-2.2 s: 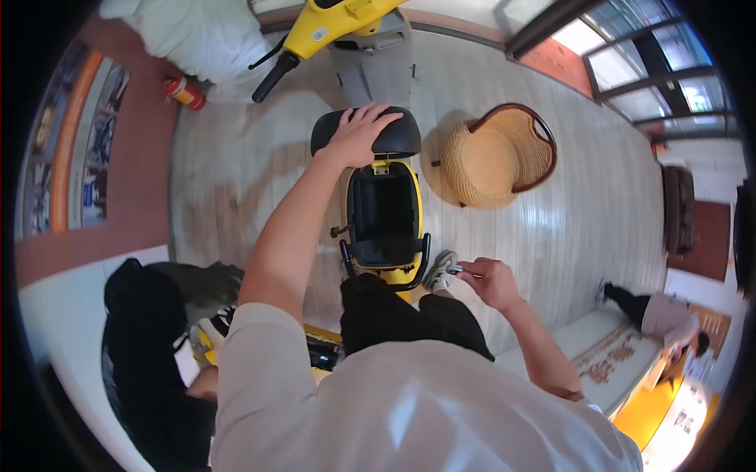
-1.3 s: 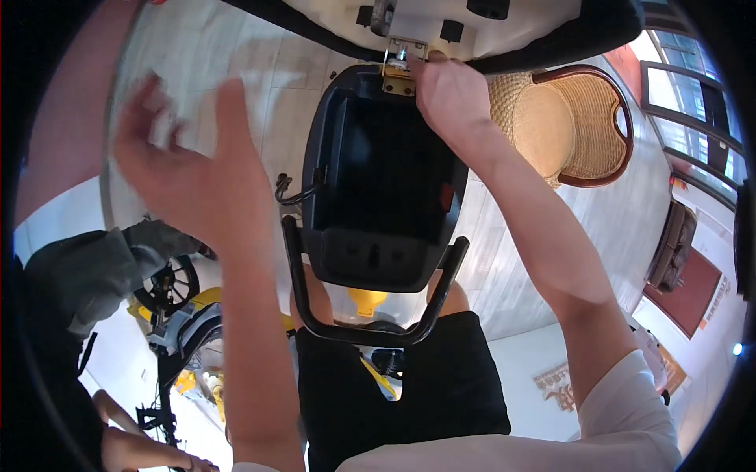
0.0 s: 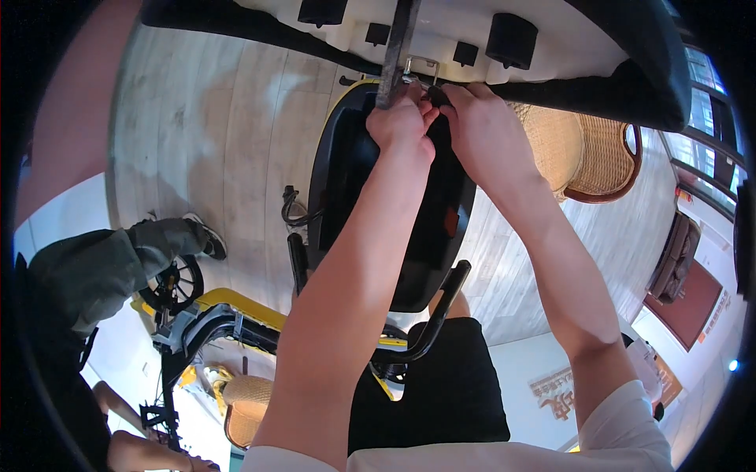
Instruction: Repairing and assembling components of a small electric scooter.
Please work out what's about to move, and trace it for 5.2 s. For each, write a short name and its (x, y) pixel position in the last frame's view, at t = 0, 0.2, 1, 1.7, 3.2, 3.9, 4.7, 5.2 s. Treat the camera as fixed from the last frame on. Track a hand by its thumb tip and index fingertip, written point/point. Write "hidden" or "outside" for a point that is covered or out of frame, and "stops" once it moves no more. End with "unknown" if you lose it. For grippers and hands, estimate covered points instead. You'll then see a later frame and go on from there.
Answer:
ratchet wrench with black handle: (430, 92) (435, 85) (427, 85) (513, 290) (483, 316) (487, 274) (493, 296) (485, 301)
left hand: (415, 84)/(417, 84) (421, 82)/(418, 83) (391, 81)/(406, 85) (386, 67)/(392, 61) (383, 55)/(387, 48) (424, 65)/(427, 71) (385, 62)/(385, 52) (388, 64)/(386, 60)
right hand: (458, 111)/(456, 94) (468, 101)/(471, 91) (445, 100)/(450, 85) (538, 304)/(539, 293) (500, 329)/(503, 318) (521, 292)/(519, 278) (517, 310)/(516, 299) (506, 313)/(508, 302)

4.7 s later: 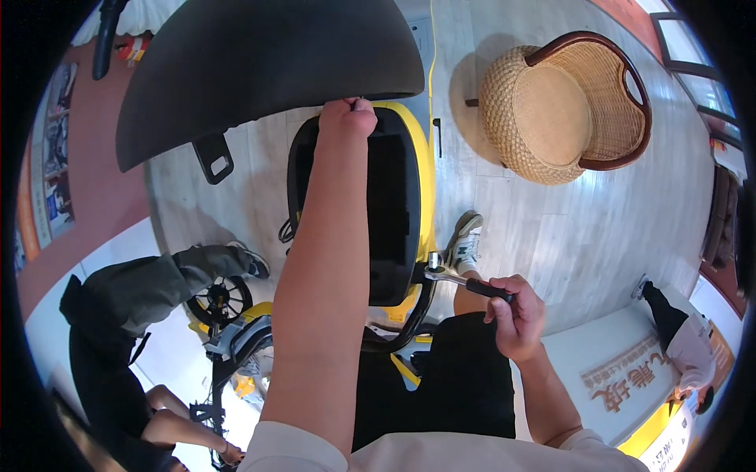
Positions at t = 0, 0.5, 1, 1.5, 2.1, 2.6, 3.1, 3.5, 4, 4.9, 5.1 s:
ratchet wrench with black handle: (468, 283) (466, 289) (467, 288) (476, 274) (367, 105) (373, 93) (380, 99) (371, 104) (385, 97) (394, 102) (396, 102)
left hand: (341, 87)/(335, 81) (346, 89)/(341, 86) (342, 85)/(340, 78) (339, 84)/(342, 81) (332, 105)/(350, 103) (354, 100)/(365, 94) (355, 100)/(368, 97) (358, 101)/(365, 96) (366, 95)/(366, 98) (373, 98)/(372, 99) (373, 99)/(371, 99)
right hand: (496, 296)/(494, 285) (490, 300)/(491, 289) (496, 300)/(491, 289) (508, 286)/(503, 275) (376, 115)/(380, 105) (365, 101)/(372, 89) (361, 112)/(363, 95) (358, 120)/(357, 101) (407, 102)/(413, 91) (413, 111)/(418, 102) (415, 110)/(420, 101)

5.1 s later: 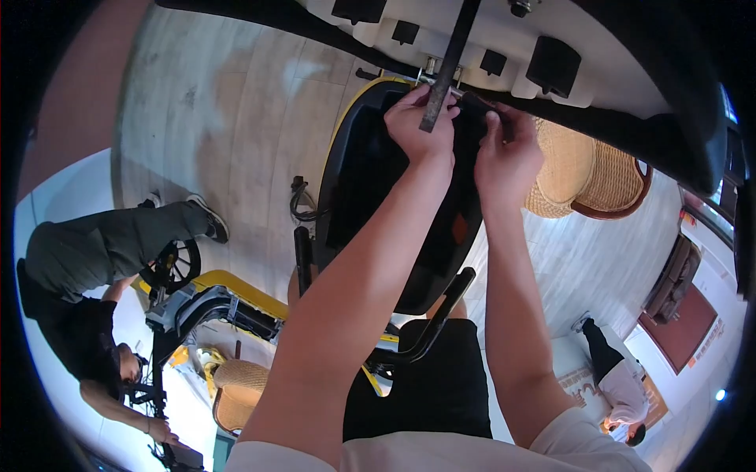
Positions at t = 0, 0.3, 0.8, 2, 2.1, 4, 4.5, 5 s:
ratchet wrench with black handle: (470, 100) (459, 101) (513, 149) (515, 314) (518, 314) (514, 360) (504, 385) (510, 434)
left hand: (445, 86)/(438, 85) (429, 91)/(436, 89) (435, 80)/(442, 88) (381, 57)/(381, 51) (379, 56)/(379, 50) (416, 26)/(433, 18) (522, 14)/(518, 13) (580, 318)/(575, 307)
right hand: (492, 118)/(498, 111) (456, 114)/(465, 100) (546, 179)/(554, 168) (524, 331)/(531, 325) (525, 330)/(532, 325) (518, 368)/(519, 366) (503, 393)/(504, 391) (498, 444)/(499, 442)

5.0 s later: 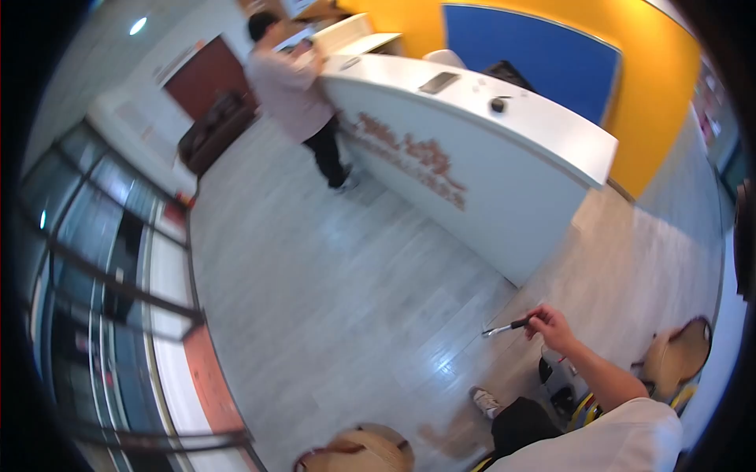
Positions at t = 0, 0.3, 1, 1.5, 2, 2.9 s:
ratchet wrench with black handle: (512, 326) (529, 284) (469, 115) (425, 60) (410, 89) hidden
left hand: (387, 453)/(388, 452) (360, 429)/(362, 428) (283, 315)/(283, 320) (303, 268)/(305, 269) (279, 186)/(277, 187) (305, 78)/(309, 79)
right hand: (535, 321)/(533, 318) (553, 286)/(549, 284) (498, 123)/(496, 124) (436, 55)/(438, 56) (419, 85)/(420, 86) (408, 75)/(408, 79)

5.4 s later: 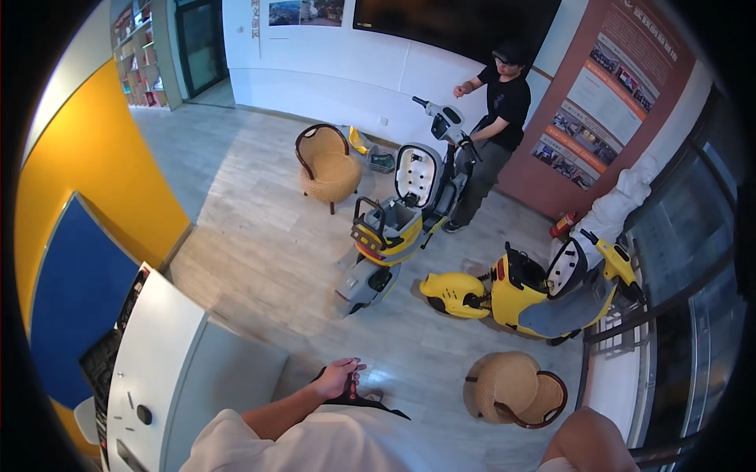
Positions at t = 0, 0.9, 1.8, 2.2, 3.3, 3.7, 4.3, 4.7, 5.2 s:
ratchet wrench with black handle: (352, 382) (441, 160) (433, 263) (447, 245) (420, 245) (403, 272) (412, 299) (402, 339) (387, 357)
left hand: (353, 363)/(357, 364) (437, 144)/(441, 144) (438, 254)/(439, 258) (455, 244)/(451, 240) (419, 239)/(419, 237) (402, 269)/(400, 274) (405, 287)/(400, 289) (402, 334)/(394, 333) (380, 346)/(375, 344)

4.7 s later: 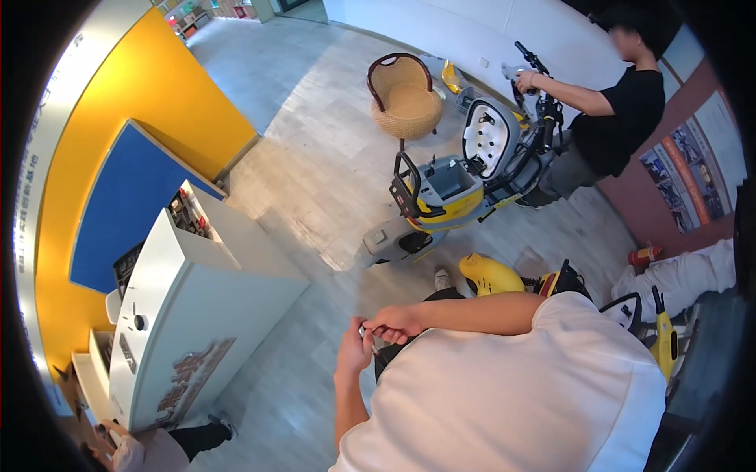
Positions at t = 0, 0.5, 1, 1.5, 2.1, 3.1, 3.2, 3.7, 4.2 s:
ratchet wrench with black handle: (366, 335) (342, 346) (286, 297) (280, 226) (287, 164) (340, 103) (354, 105) (382, 100) (363, 98)
left hand: (371, 329)/(366, 323) (337, 334)/(338, 328) (277, 286)/(286, 290) (278, 208)/(281, 219) (296, 146)/(295, 158) (350, 94)/(343, 102) (358, 105)/(357, 107) (380, 99)/(384, 104) (365, 98)/(364, 105)
right hand: (363, 325)/(384, 329) (337, 334)/(350, 347) (281, 289)/(295, 304) (276, 216)/(289, 231) (294, 155)/(290, 169) (343, 99)/(339, 107) (356, 103)/(351, 110) (389, 105)/(381, 104) (365, 104)/(360, 99)

